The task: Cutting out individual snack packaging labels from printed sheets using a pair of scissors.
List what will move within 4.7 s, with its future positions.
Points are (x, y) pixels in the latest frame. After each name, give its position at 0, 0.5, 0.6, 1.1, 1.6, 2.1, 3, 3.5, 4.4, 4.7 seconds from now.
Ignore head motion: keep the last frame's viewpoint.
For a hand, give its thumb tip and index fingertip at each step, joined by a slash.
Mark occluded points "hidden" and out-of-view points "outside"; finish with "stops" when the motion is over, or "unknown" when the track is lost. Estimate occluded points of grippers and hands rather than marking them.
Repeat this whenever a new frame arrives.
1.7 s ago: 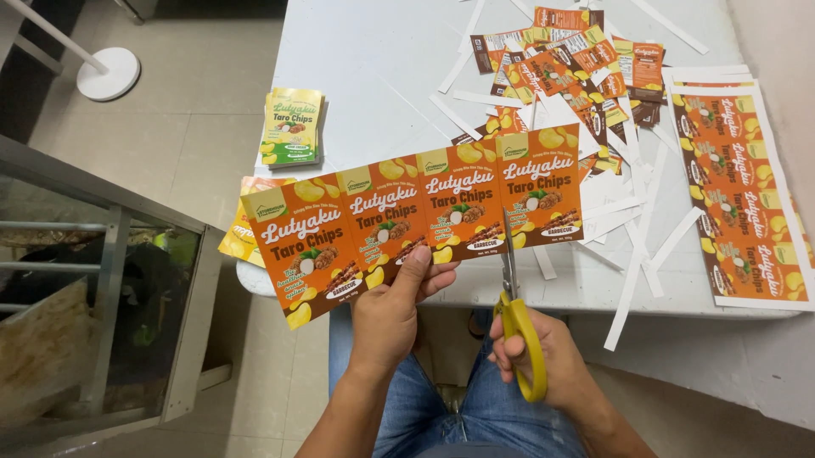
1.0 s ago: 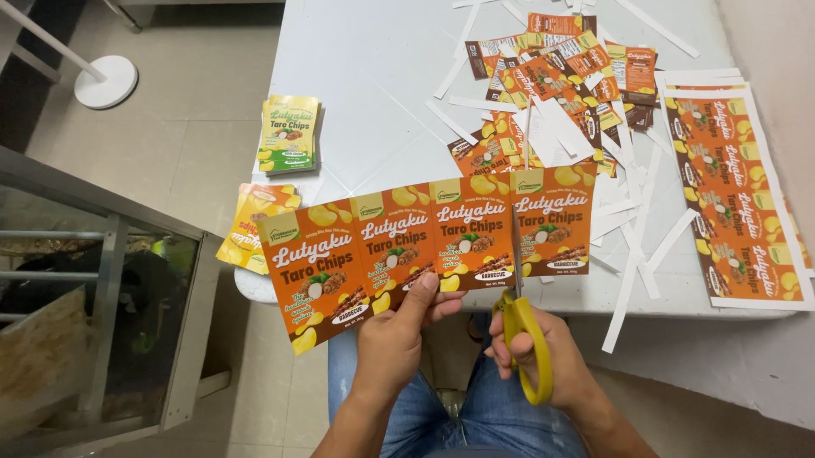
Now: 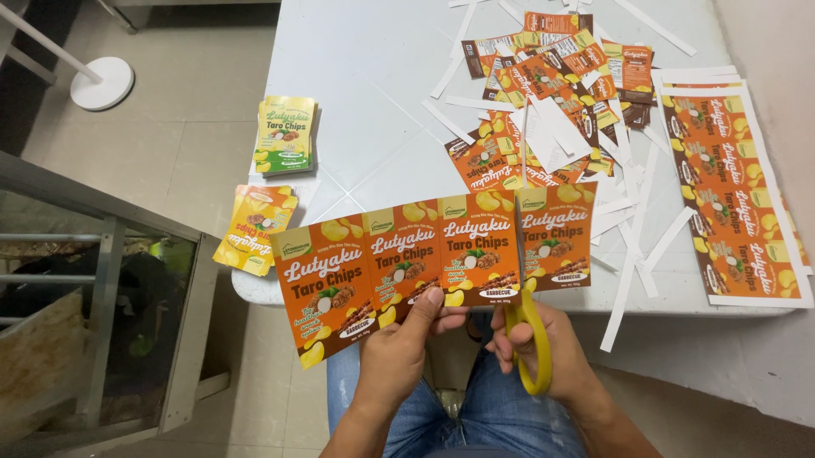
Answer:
yellow-handled scissors: (526, 305) (526, 290) (528, 274) (546, 242) (493, 334) (495, 322) (497, 317) (505, 316) (513, 310) (512, 305)
trimmed orange label strip: (433, 263) (410, 262) (414, 248) (410, 240) (410, 213) (430, 223) (433, 222) (451, 246) (431, 269) (429, 268)
left hand: (436, 292)/(452, 292) (442, 283)/(458, 288) (446, 275)/(458, 279) (409, 260)/(411, 257) (413, 244)/(420, 232) (431, 253)/(453, 262) (436, 255)/(451, 253) (451, 275)/(476, 298) (462, 291)/(482, 311) (462, 289)/(473, 301)
right hand: (520, 335)/(493, 328) (518, 311)/(503, 319) (515, 297)/(510, 308) (572, 245)/(514, 268) (503, 375)/(470, 351) (502, 360)/(468, 342) (494, 356)/(480, 347) (509, 351)/(479, 343) (511, 341)/(475, 332) (507, 335)/(478, 329)

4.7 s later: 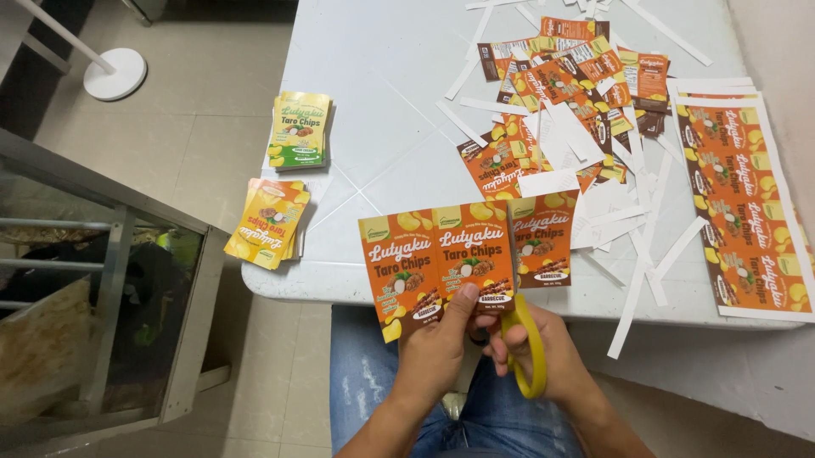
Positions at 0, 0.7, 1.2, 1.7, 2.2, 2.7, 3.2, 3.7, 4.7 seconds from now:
yellow-handled scissors: (521, 305) (558, 264) (496, 339) (495, 325) (494, 325) (495, 321) (500, 322) (503, 319) (505, 314)
trimmed orange label strip: (439, 266) (462, 258) (447, 188) (474, 210) (473, 211) (473, 210) (483, 232) (489, 237) (460, 261)
single orange chips label: (544, 239) (552, 150) stops
left hand: (471, 287)/(482, 300) (432, 289)/(439, 281) (417, 242)/(425, 230) (440, 258)/(449, 247) (439, 258)/(449, 248) (440, 259)/(451, 248) (449, 273)/(462, 268) (454, 280)/(467, 277) (462, 297)/(474, 308)
right hand: (516, 335)/(485, 328) (511, 293)/(522, 292) (505, 381)/(470, 358) (502, 364)/(468, 344) (499, 361)/(467, 345) (493, 355)/(477, 348) (504, 356)/(475, 346) (502, 353)/(479, 346) (505, 347)/(480, 342)

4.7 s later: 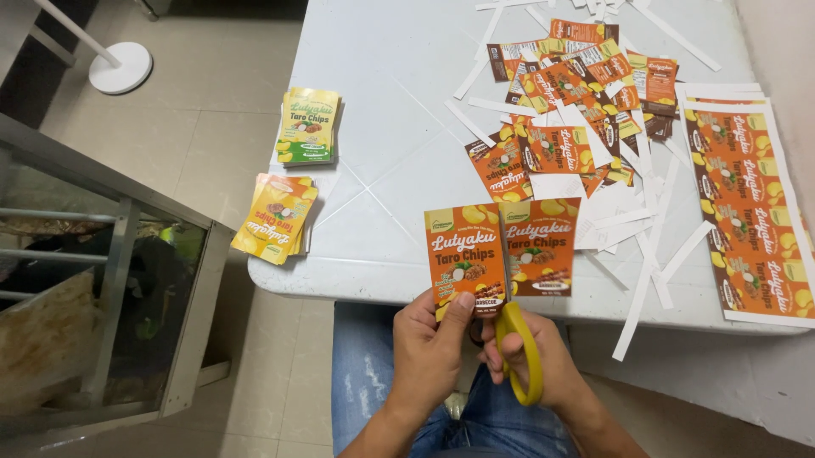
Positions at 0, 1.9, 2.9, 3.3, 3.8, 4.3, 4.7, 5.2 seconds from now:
yellow-handled scissors: (512, 312) hidden (761, 420) (708, 381) (573, 362) (546, 335) (545, 335) (539, 330)
trimmed orange label strip: (466, 258) (540, 42) stops
single orange chips label: (540, 247) (575, 186) (579, 195) stops
white-bordered orange label sheet: (748, 211) (748, 211) (660, 322) (544, 314) (371, 226) (348, 250) (347, 254) (342, 256)
left hand: (470, 293)/(482, 304) (672, 217)/(670, 205) (684, 372)/(694, 355) (570, 332)/(566, 331) (401, 248)/(418, 255) (395, 262)/(415, 283) (395, 271)/(407, 295) (391, 274)/(402, 296)

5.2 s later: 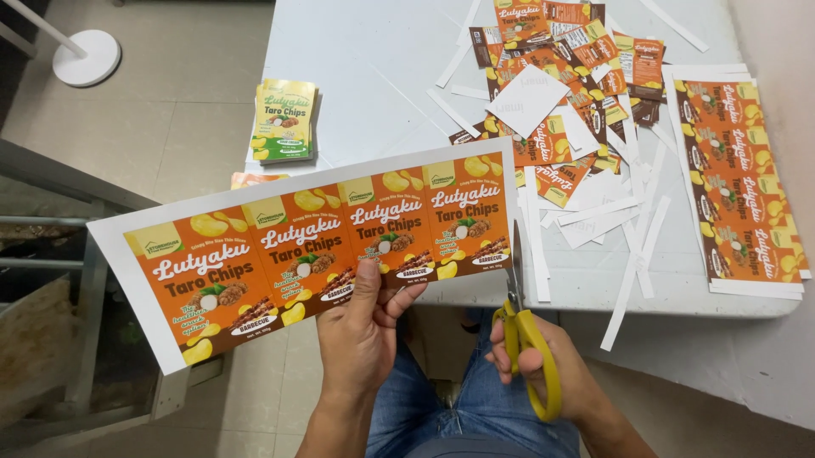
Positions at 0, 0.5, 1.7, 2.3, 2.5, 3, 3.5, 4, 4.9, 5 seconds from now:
yellow-handled scissors: (522, 318) (521, 318) (528, 320) (535, 318) (538, 312) (534, 307) (559, 272) (525, 305) (508, 346) (509, 343)
white-bordered orange label sheet: (321, 249) (327, 249) (344, 272) (357, 283) (358, 288) (353, 292) (390, 223) (403, 162) (410, 156) (414, 157)
left hand: (370, 267)/(382, 289) (371, 267)/(385, 273) (383, 291)/(400, 298) (388, 301)/(392, 287) (390, 306)/(392, 293) (387, 307)/(372, 280) (391, 262)/(377, 243) (399, 235)/(391, 204) (391, 205)/(381, 168) (395, 208)/(385, 170)
right hand: (536, 362)/(489, 343) (524, 355)/(496, 349) (530, 352)/(494, 346) (536, 349)/(499, 343) (537, 342)/(507, 346) (527, 339)/(504, 339) (502, 303)/(511, 300) (509, 343)/(495, 334) (527, 395)/(481, 369) (528, 393)/(481, 366)

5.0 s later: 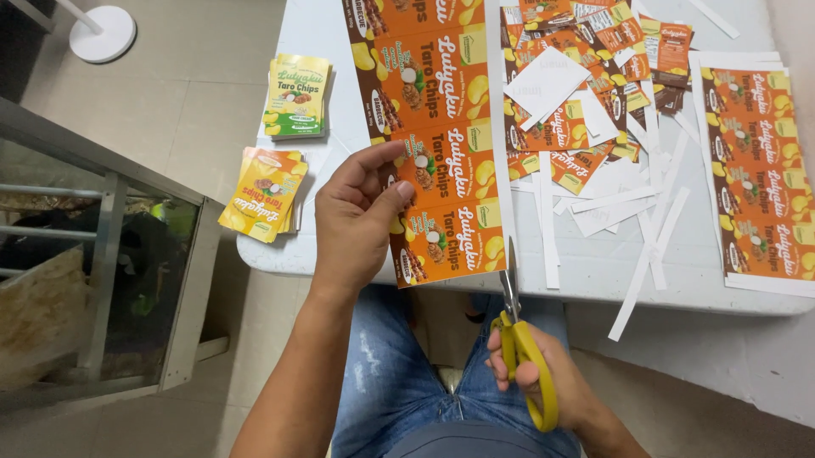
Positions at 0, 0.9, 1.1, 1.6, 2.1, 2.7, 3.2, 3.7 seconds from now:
yellow-handled scissors: (517, 328) (519, 327) (517, 326) (518, 328) (524, 326) (535, 323) (538, 323) (544, 320)
white-bordered orange label sheet: (430, 134) (437, 139) (435, 140) (433, 142) (448, 160) (465, 173) (466, 178) (478, 201)
left hand: (408, 186)/(400, 147) (415, 193)/(407, 154) (414, 193)/(405, 155) (416, 203)/(408, 166) (425, 224)/(420, 189) (437, 240)/(432, 206) (442, 245)/(437, 208) (448, 266)/(447, 232)
right hand: (536, 377)/(488, 351) (521, 370)/(494, 355) (511, 364)/(495, 355) (515, 364)/(495, 357) (522, 364)/(496, 353) (522, 353)/(503, 352) (518, 351)/(514, 361) (527, 351)/(506, 343)

